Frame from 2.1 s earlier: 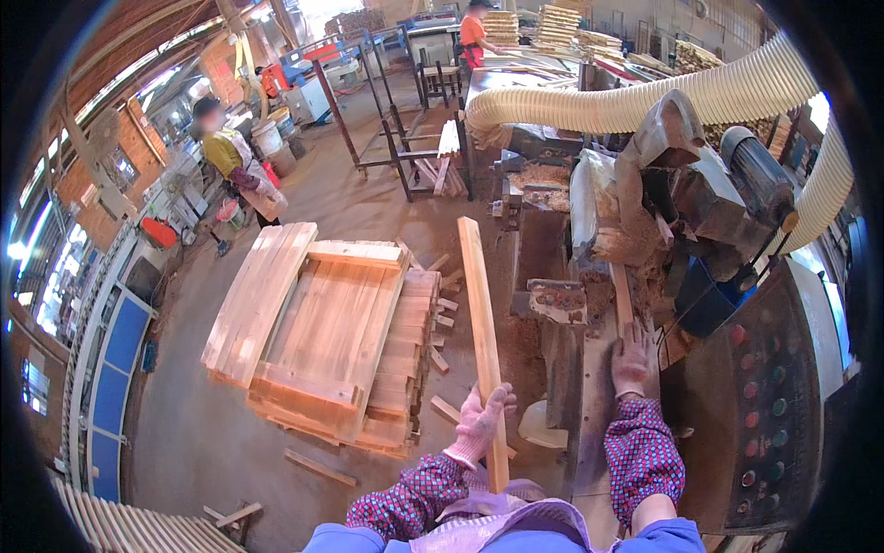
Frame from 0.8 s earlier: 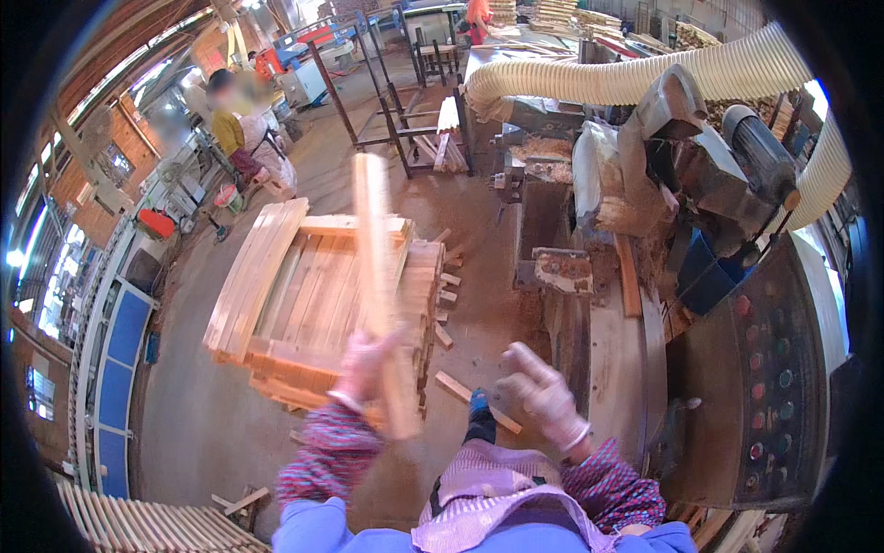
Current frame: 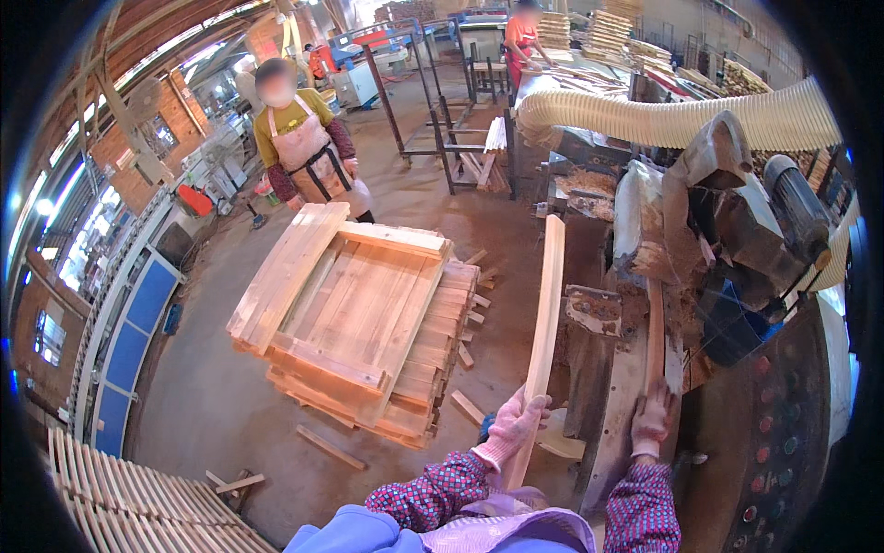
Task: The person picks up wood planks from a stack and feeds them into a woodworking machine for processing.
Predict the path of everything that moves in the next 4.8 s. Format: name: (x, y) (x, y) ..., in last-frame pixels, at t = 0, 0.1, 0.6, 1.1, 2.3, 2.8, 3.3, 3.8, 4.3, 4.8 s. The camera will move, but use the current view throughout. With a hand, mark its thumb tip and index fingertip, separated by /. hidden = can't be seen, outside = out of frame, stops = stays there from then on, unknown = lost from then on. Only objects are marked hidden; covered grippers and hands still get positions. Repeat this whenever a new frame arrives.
wooden plank: (544, 346) (536, 343) (604, 411) (652, 347) hidden hidden hidden hidden hidden hidden
wooden plank: hidden hidden hidden hidden (233, 248) (233, 248) (233, 248) (216, 249) (254, 263) (597, 391)
wooden plank: hidden hidden hidden hidden hidden hidden hidden (231, 267) (312, 263) (446, 357)
left hand: (541, 396)/(544, 391) (540, 389)/(541, 383) (525, 443)/(515, 403) (297, 327)/(278, 306) (278, 304)/(284, 305) (272, 298)/(282, 296) (274, 294)/(283, 297) (234, 290)/(246, 287) (346, 328)/(339, 313) (465, 391)/(455, 364)
right hand: (643, 398)/(658, 380) (644, 381)/(658, 362) (566, 500)/(602, 478) (641, 424)/(657, 406) (305, 305)/(300, 291) (195, 302)/(186, 289) (223, 335)/(212, 321) (298, 329)/(299, 320) (335, 367)/(339, 315) (578, 471)/(600, 445)

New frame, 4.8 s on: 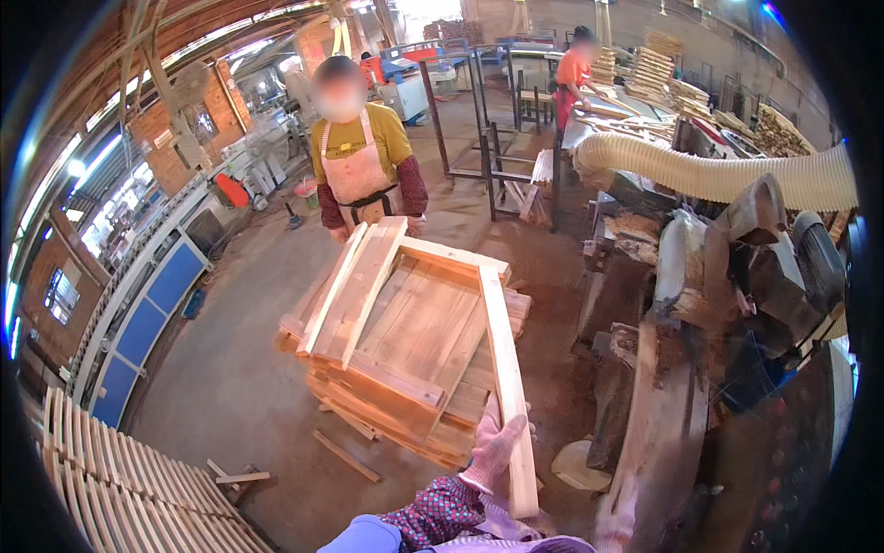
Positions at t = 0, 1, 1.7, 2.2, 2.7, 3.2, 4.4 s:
wooden plank: (638, 422) (674, 426) (688, 356) hidden hidden hidden hidden
wooden plank: (507, 383) (589, 369) (585, 364) (658, 461) (684, 356) hidden hidden
wooden plank: hidden hidden hidden hidden (330, 295) (331, 310) (689, 373)
wooden plank: hidden hidden hidden hidden (342, 299) (314, 317) (569, 380)
left hand: (524, 416)/(513, 391) (602, 399)/(586, 373) (594, 413)/(572, 386) (327, 296)/(304, 287) (329, 318)/(327, 312) (346, 361)/(352, 346) (589, 419)/(581, 418)
right hand: (610, 496)/(630, 473) (640, 468)/(653, 446) (583, 451)/(598, 417) (628, 533)/(654, 514) (679, 393)/(688, 379) (579, 426)/(584, 407) (677, 417)/(691, 404)

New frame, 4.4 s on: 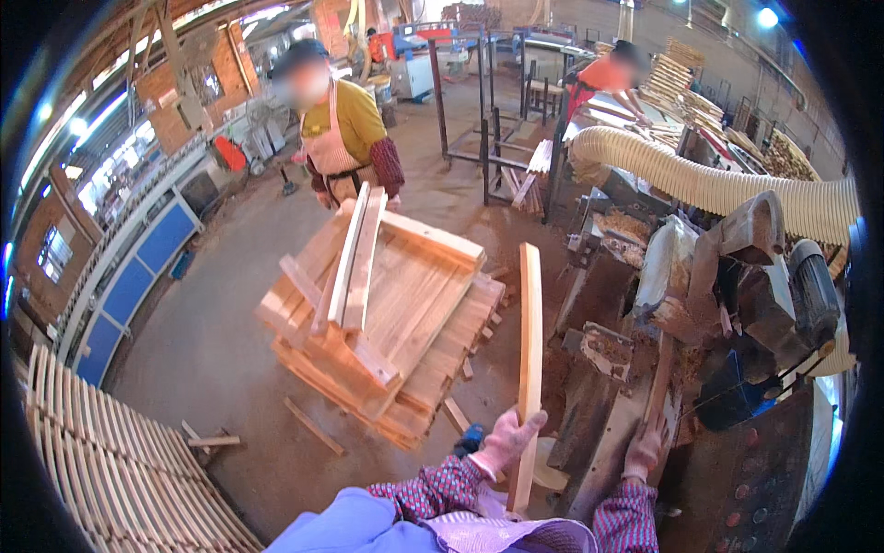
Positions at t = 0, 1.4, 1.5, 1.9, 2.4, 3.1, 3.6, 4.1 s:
wooden plank: (529, 373) (578, 157) (577, 161) (570, 198) (537, 241) (533, 257) (527, 262) (527, 283)
left hand: (545, 417)/(538, 414) (342, 288)/(330, 290) (343, 286)/(330, 289) (347, 284)/(335, 279) stops
right hand: (643, 426)/(658, 415) (580, 162)/(575, 170) (579, 167)/(572, 177) (577, 212)/(572, 215) (546, 258)/(543, 257) (540, 276)/(537, 275) (535, 282)/(532, 279) (536, 305)/(533, 302)

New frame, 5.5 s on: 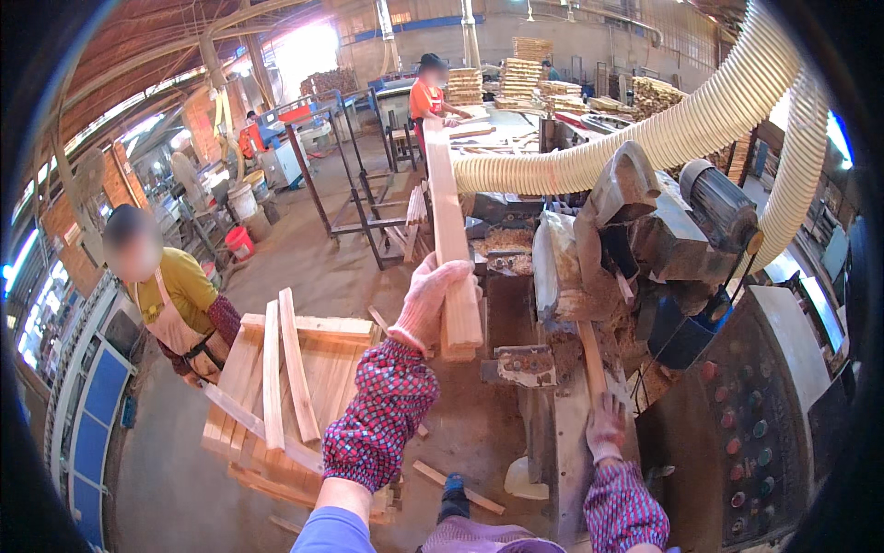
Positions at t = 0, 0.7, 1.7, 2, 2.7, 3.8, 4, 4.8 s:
wooden plank: (456, 242) (518, 435) (578, 378) hidden hidden hidden hidden hidden
wooden plank: (445, 242) (492, 424) (475, 386) (593, 458) (601, 378) hidden hidden hidden
wooden plank: (297, 365) (297, 365) (297, 365) (297, 365) (279, 360) (603, 415) (614, 424) (598, 359)
wooden plank: (272, 373) (272, 373) (272, 373) (272, 373) (267, 361) (505, 414) (507, 407) (472, 406)
left hand: (464, 264)/(466, 259) (506, 465)/(503, 449) (499, 477)/(493, 441) (375, 407)/(343, 378) (283, 393)/(263, 382) (522, 490)/(510, 453) (523, 482)/(513, 450) (501, 478)/(486, 449)
right hand: (591, 416)/(602, 395) (543, 525)/(560, 487) (494, 507)/(511, 459) (581, 544)/(603, 513) (586, 400)/(593, 380) (596, 504)/(610, 482) (594, 501)/(613, 478) (585, 401)/(596, 380)

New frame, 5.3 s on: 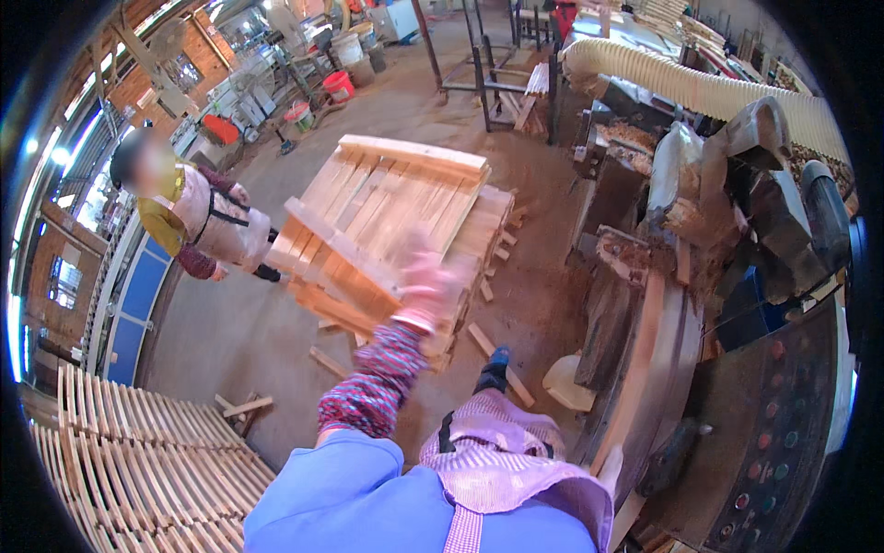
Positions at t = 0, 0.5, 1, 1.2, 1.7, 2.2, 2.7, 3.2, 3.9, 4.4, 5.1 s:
wooden plank: (637, 371) (682, 298) hidden hidden hidden hidden hidden hidden hidden hidden hidden
wooden plank: (345, 252) (366, 246) (601, 308) (642, 409) (688, 303) (691, 258) hidden hidden hidden hidden hidden
wooden plank: (338, 261) (356, 252) (565, 299) (551, 307) (555, 281) (644, 393) (682, 292) hidden hidden hidden hidden
wooden plank: (413, 149) (413, 149) (413, 149) (413, 149) (413, 149) (413, 149) (419, 153) (483, 204) (670, 324) (683, 286) hidden
wooden plank: (410, 159) (410, 159) (410, 159) (410, 159) (410, 159) (410, 159) (414, 162) (468, 213) (561, 275) (603, 261) (675, 307)
left hand: (470, 266)/(427, 230) (368, 245)/(354, 240) (571, 339)/(569, 294) (560, 351)/(558, 311) (575, 336)/(556, 287) (506, 199)/(476, 181) (449, 157)/(428, 160) (476, 255)/(483, 240) (558, 353)/(561, 305) (608, 362)/(596, 307) (429, 258)/(425, 230)
right hand: (592, 463)/(620, 441) (664, 340)/(676, 327) (563, 415)/(599, 380) (583, 481)/(612, 462) (658, 342)/(672, 332) (586, 471)/(615, 453) (667, 348)/(680, 329) (554, 322)/(557, 298) (634, 404)/(655, 391) (580, 383)/(591, 351) (655, 366)/(672, 351)

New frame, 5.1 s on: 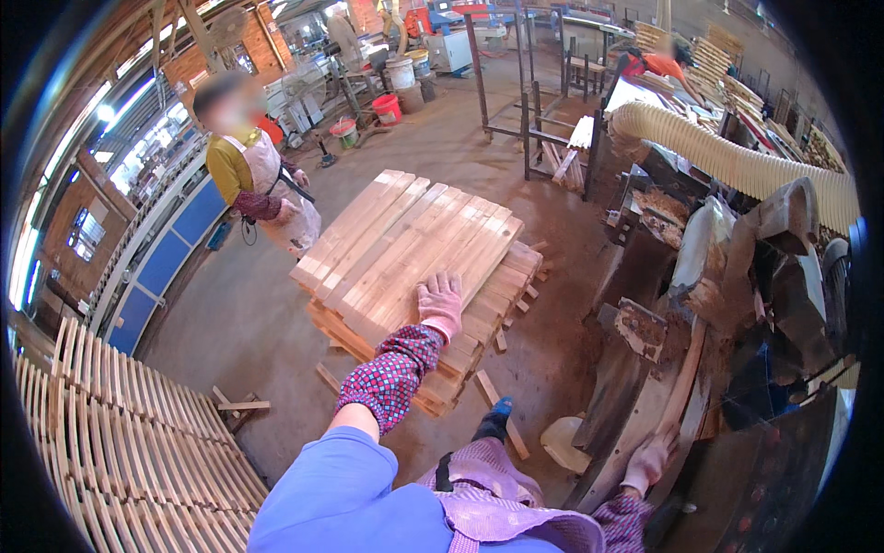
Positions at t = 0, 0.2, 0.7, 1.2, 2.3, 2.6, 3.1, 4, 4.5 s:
wooden plank: (682, 383) (692, 364) hidden hidden hidden hidden hidden hidden hidden
wooden plank: (470, 283) (482, 278) (598, 389) (694, 368) hidden hidden hidden hidden hidden
wooden plank: (460, 279) (473, 273) (579, 367) (564, 362) (691, 354) (685, 369) hidden hidden hidden
wooden plank: hidden hidden (445, 285) (445, 285) (451, 268) (481, 271) (629, 437) (693, 356) hidden
wooden plank: hidden hidden hidden hidden (445, 266) (477, 269) (569, 357) (584, 330) (664, 421)
left hand: (452, 303)/(451, 275) (464, 322)/(458, 287) (585, 401)/(581, 370) (574, 392)/(568, 369) (439, 296)/(434, 270) (478, 331)/(468, 303) (578, 386)/(579, 373) (575, 412)/(571, 372) (430, 287)/(429, 265)
right hand: (654, 438)/(673, 424) (666, 398)/(681, 384) (546, 475)/(592, 452) (678, 408)/(691, 391) (678, 393)/(690, 379) (638, 381)/(644, 364) (583, 502)/(614, 482) (554, 455)/(582, 423) (628, 428)/(645, 407)

